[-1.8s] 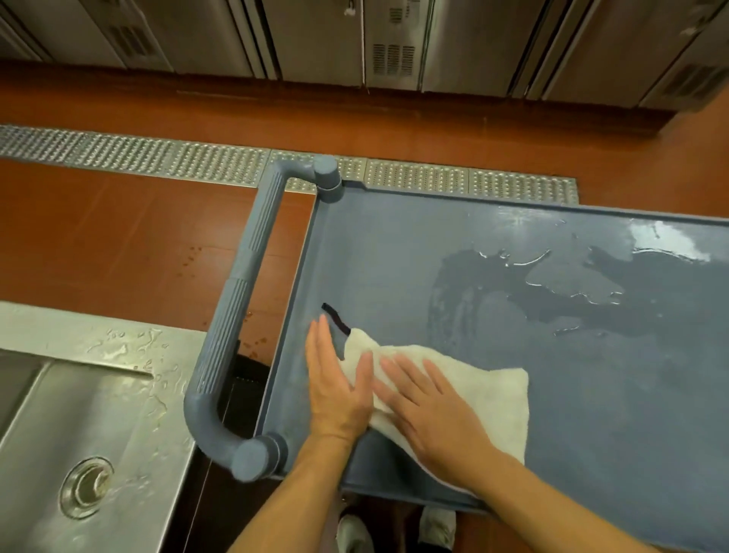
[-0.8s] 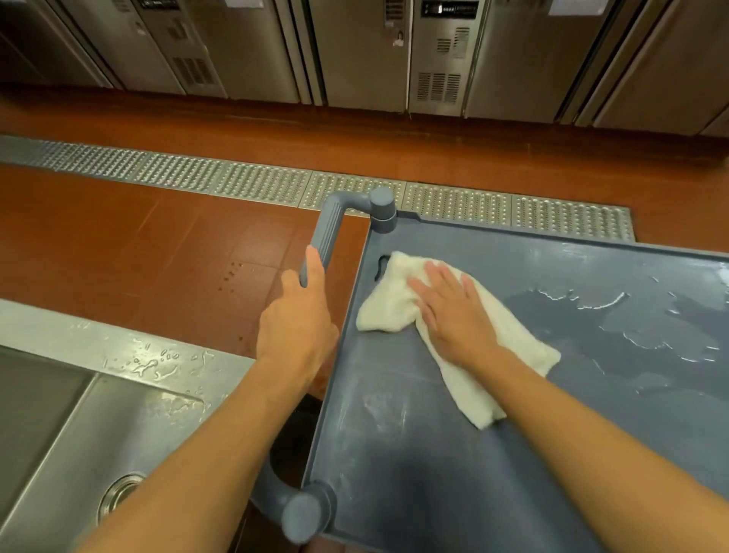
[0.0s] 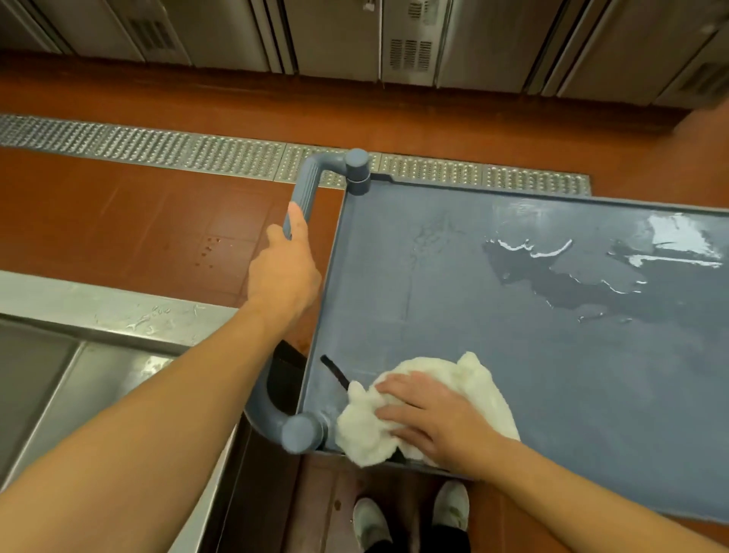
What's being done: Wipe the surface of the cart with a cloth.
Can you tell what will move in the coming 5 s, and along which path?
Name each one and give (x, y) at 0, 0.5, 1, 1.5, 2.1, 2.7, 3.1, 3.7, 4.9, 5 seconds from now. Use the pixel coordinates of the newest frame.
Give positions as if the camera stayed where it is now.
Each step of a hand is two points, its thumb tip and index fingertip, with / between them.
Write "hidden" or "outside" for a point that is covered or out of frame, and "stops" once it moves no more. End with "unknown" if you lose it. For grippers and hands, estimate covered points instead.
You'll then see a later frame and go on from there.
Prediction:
white cloth with black loop: (424, 408) (401, 328) (429, 273) (465, 274) (664, 299) (696, 297) outside (687, 365) (627, 251) (626, 254)
left hand: (297, 260)/(288, 201) (291, 261)/(280, 204) (312, 266)/(286, 220) (434, 296)/(402, 257) (455, 297)/(413, 262) (615, 306)/(589, 264) (625, 304)/(598, 261) (616, 281)/(579, 250) (619, 300)/(593, 273) (614, 300)/(589, 275)
right hand: (392, 420)/(378, 409) (360, 339)/(345, 318) (393, 271)/(393, 242) (454, 262)/(453, 237) (649, 270)/(645, 252) (677, 274)/(663, 257) outside/(722, 237) (635, 367)/(629, 359) (596, 239)/(590, 234) (606, 238)/(597, 232)

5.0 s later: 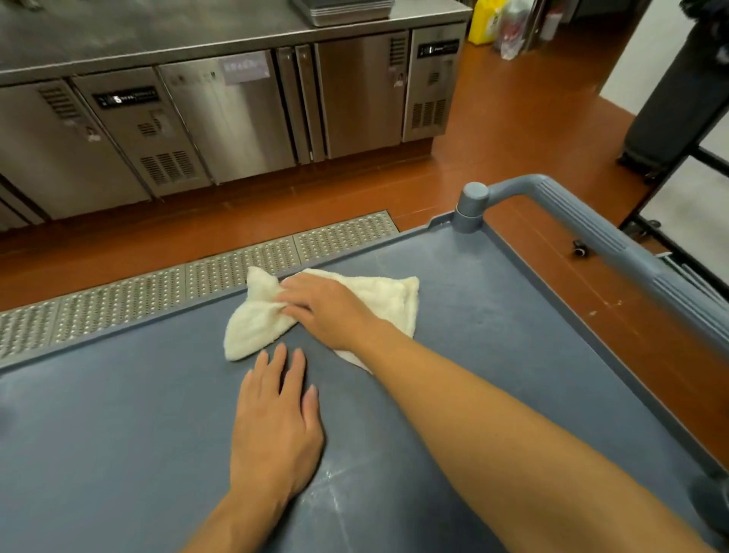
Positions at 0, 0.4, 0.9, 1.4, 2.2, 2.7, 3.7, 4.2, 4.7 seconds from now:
white cloth with black loop: (325, 312) (443, 273) (401, 292) outside (563, 457) (411, 517) outside (395, 541) (440, 337)
left hand: (309, 385)/(295, 355) (316, 389)/(303, 357) (312, 388)/(298, 357) (309, 382)/(297, 348) (308, 383)/(302, 351) (294, 371)/(288, 342) (309, 435)/(298, 378) (294, 408)/(287, 362) (195, 437)/(196, 387)
right hand: (290, 307)/(284, 302) (398, 246)/(400, 259) (372, 276)/(362, 268) outside (528, 431)/(499, 408) outside/(348, 539) outside outside (396, 299)/(394, 298)

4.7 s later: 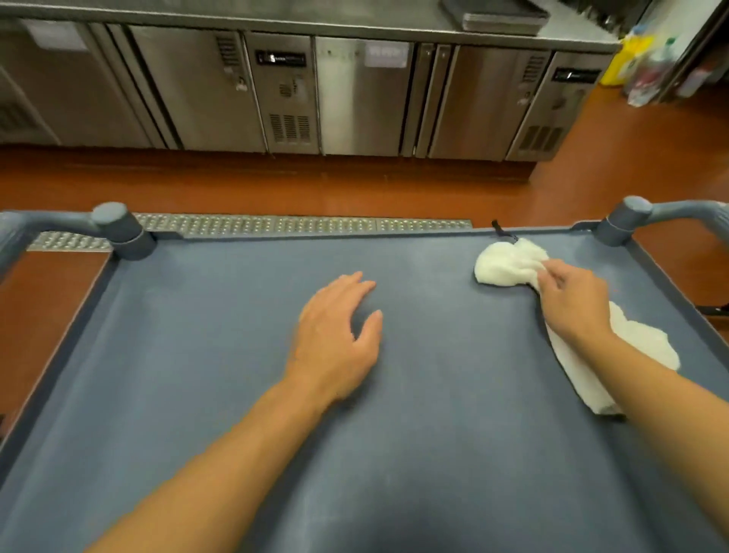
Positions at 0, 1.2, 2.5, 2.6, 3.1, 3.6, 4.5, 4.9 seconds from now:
white cloth with black loop: (575, 317) (337, 545) hidden hidden outside outside (303, 489) (280, 456)
left hand: (375, 312)/(366, 281) outside unknown
right hand: (541, 270)/(533, 272) outside unknown

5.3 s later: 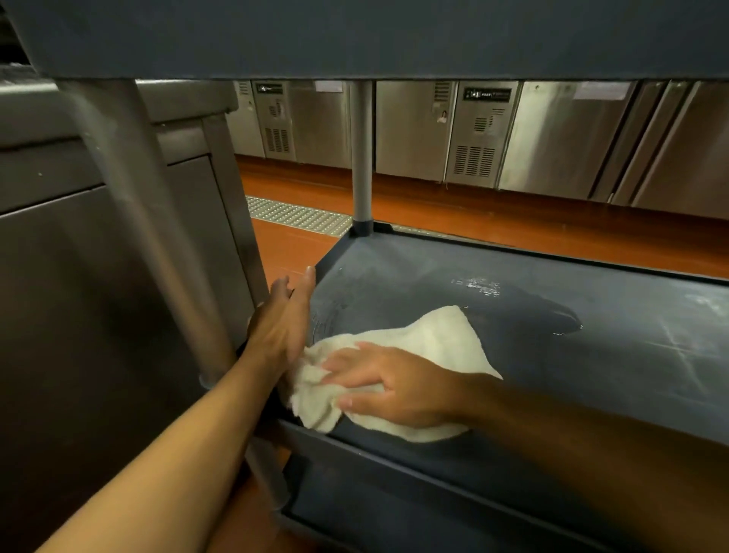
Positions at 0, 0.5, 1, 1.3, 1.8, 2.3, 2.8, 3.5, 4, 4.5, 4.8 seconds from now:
white cloth with black loop: (393, 374) (543, 366) (383, 341) (375, 367) (365, 367) (379, 307) (382, 286) (418, 260) (484, 271) (494, 326) (394, 420)
left hand: (307, 264)/(302, 282) (331, 281)/(319, 287) (303, 245)/(311, 283) (302, 251)/(318, 279) (301, 248)/(297, 278) (304, 252)/(309, 297) (333, 286)/(313, 295) (343, 299)/(312, 292) (346, 307)/(318, 303) (348, 296)/(319, 296) (335, 259)/(319, 293)
right hand: (339, 393)/(318, 378) (497, 345)/(473, 328) (302, 344)/(290, 345) (296, 384)/(300, 413) (291, 374)/(278, 376) (314, 310)/(303, 318) (337, 278)/(325, 283) (378, 241)/(368, 238) (458, 254)/(450, 259) (441, 312)/(435, 316) (317, 428)/(314, 432)

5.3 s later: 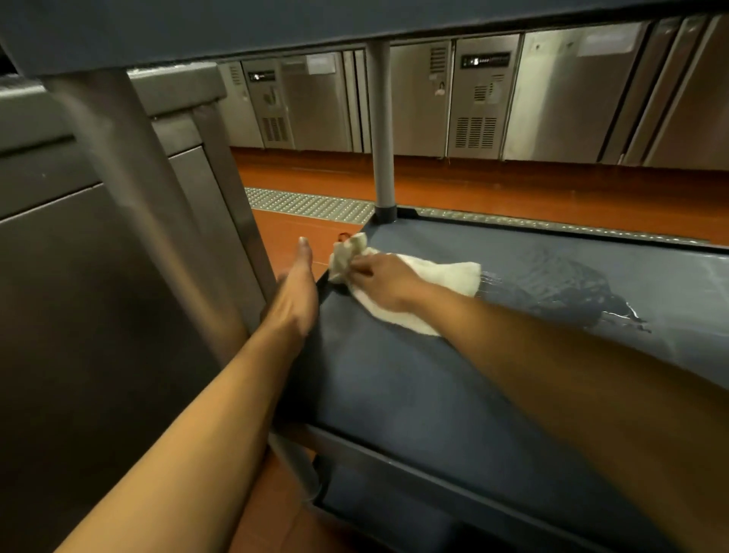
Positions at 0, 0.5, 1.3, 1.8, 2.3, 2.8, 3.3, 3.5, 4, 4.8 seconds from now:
white cloth with black loop: (404, 285) (499, 398) (445, 313) (573, 317) outside outside outside outside outside outside
left hand: (299, 227)/(306, 256) (308, 236)/(301, 257) (322, 237)/(326, 271) (322, 241)/(323, 282) (504, 245)/(450, 223) (699, 371)/(635, 313) (693, 374)/(643, 316) (689, 377)/(647, 321) (664, 363)/(639, 312) (662, 373)/(636, 321)
right hand: (352, 275)/(348, 282) (455, 394)/(454, 406) (400, 300)/(399, 307) (539, 293)/(526, 295) outside outside outside outside outside outside

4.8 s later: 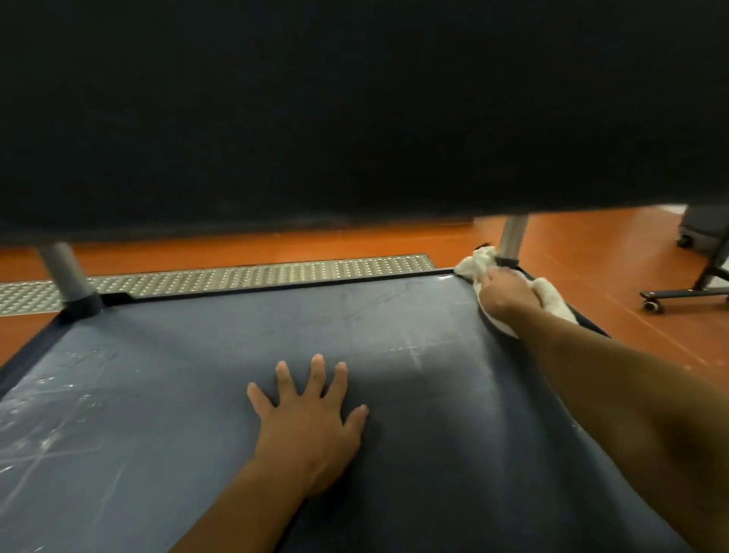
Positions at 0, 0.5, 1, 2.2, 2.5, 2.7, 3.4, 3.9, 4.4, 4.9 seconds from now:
white cloth with black loop: (510, 291) (273, 338) (287, 334) (104, 355) (50, 524) (200, 548) (353, 446) (280, 377) (533, 327) (554, 359)
left hand: (361, 401)/(342, 357) (298, 423)/(306, 376) outside outside outside outside (200, 422)/(168, 373) (205, 441)/(163, 367) (209, 427)/(169, 370) (323, 440)/(294, 365)
right hand: (492, 280)/(486, 281) (237, 353)/(232, 346) (245, 327)/(241, 340) (40, 371)/(30, 377) outside outside (317, 435)/(297, 431) (222, 402)/(220, 386) (511, 306)/(514, 323) (507, 330)/(521, 351)

